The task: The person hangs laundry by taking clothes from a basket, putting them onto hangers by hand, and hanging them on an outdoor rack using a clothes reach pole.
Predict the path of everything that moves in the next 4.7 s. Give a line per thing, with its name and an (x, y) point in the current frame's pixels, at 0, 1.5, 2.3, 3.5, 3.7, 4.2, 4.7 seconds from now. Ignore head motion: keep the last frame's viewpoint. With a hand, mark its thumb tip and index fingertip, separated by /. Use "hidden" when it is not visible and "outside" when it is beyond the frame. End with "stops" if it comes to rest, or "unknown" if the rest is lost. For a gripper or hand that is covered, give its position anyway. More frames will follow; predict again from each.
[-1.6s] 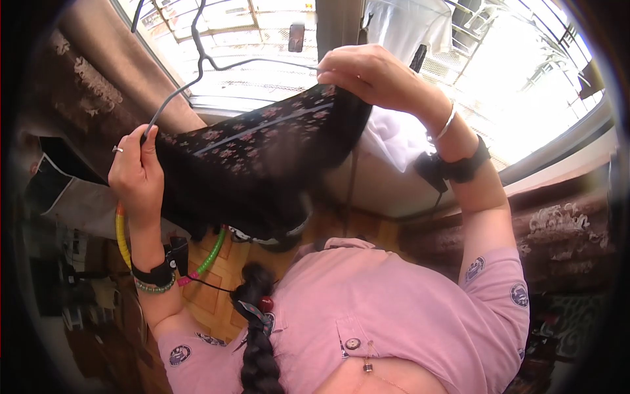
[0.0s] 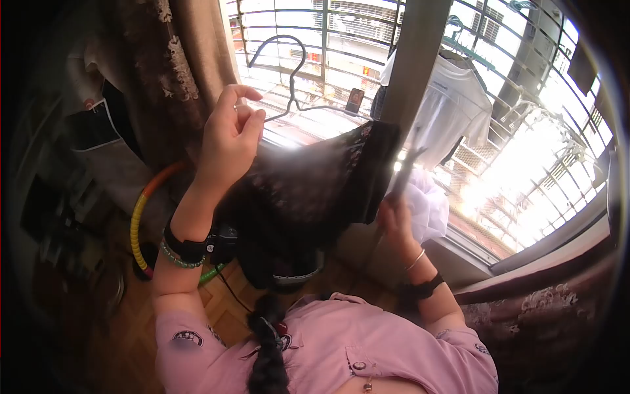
forked clothes reach pole: (390, 207) hidden hidden hidden hidden (525, 171) (456, 230)

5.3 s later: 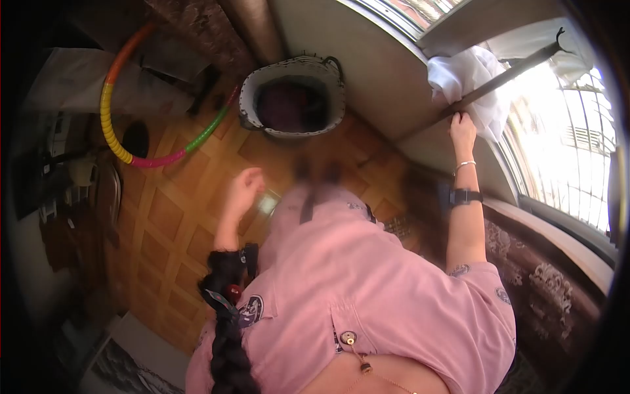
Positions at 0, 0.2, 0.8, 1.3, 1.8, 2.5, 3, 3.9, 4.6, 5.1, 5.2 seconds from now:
forked clothes reach pole: (463, 103) (550, 158) stops
maroon striped garment: (283, 106) (283, 106) (277, 103) (257, 76) (275, 52) (437, 156) (472, 166) (488, 212) (543, 385) (512, 390) (504, 393)
left hand: (260, 175)/(260, 169) (256, 175)/(257, 172) (218, 184)/(220, 181) (235, 146)/(231, 137) (238, 22)/(246, 9) (349, 2)/outside (468, 51)/(468, 59) (570, 234)/(566, 201) (543, 339)/(555, 306) (491, 247)/(489, 243) (483, 248)/(487, 243)
right hand: (456, 109)/(456, 114) (404, 119)/(402, 126) (287, 115)/(289, 113) (266, 91)/(272, 87) (307, 20)/outside (584, 86)/(550, 60) (564, 116)/(553, 89) (594, 165)/(586, 131) (595, 290)/(601, 268) (551, 356)/(560, 339) (543, 360)/(554, 343)

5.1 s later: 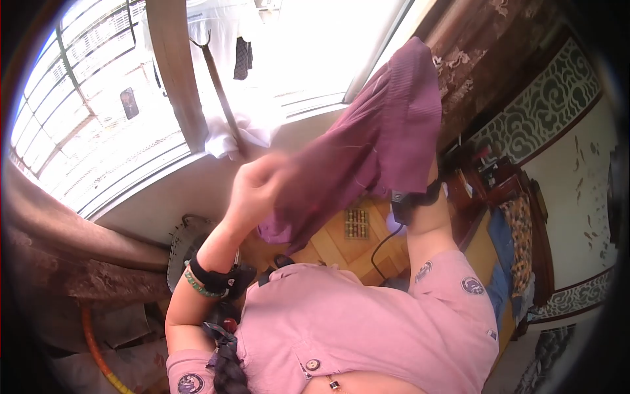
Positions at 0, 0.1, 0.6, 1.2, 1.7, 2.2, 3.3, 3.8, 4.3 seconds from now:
maroon striped garment: (364, 148) (366, 156) (381, 164) (389, 148) (281, 174) (271, 210) (294, 172) (271, 182) (325, 194)
left hand: (291, 166)/(293, 165) (290, 173)/(290, 168) (270, 168)/(267, 158) (291, 201)/(305, 204) (312, 177)/(308, 181) (253, 206)/(249, 222) (214, 171)/(236, 165) (213, 141)/(233, 137) (381, 243)/(373, 249)
right hand: (399, 91)/(387, 83) (409, 98)/(396, 89) (447, 98)/(434, 84) (536, 27)/(521, 10) (337, 151)/(321, 166) (277, 153)/(270, 153) (392, 90)/(380, 86) (350, 115)/(341, 113) (251, 180)/(240, 169)

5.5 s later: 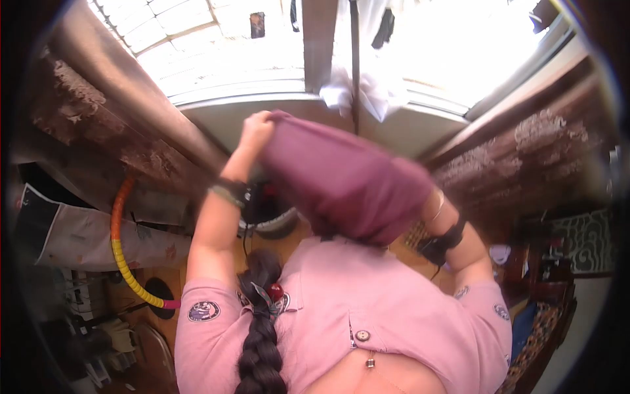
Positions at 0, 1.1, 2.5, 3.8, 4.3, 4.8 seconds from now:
maroon striped garment: (345, 182) (388, 155) (325, 188) (367, 156) (353, 154) (338, 164)
left hand: (268, 116)/(276, 110) (325, 165)/(327, 162) (292, 150)/(310, 152) (366, 129)/(365, 122) (377, 84)/(383, 91) (313, 107)/(323, 101)
right hand: (376, 153)/(367, 128) (456, 103)/(437, 98) (362, 183)/(341, 136) (369, 102)/(366, 99) (349, 141)/(341, 133) (332, 173)/(325, 163)

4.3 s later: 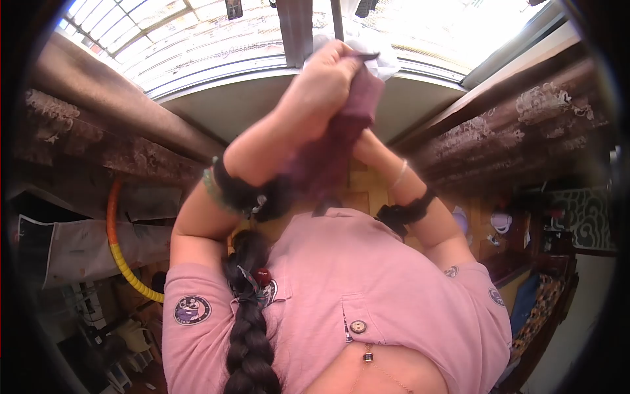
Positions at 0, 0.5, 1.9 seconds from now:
maroon striped garment: (340, 133) (325, 143) hidden
left hand: (359, 53)/(367, 61) (288, 86)/(299, 77) (322, 178)/(317, 149)
right hand: (336, 117)/(326, 109) (321, 152)/(313, 142) (295, 153)/(307, 149)

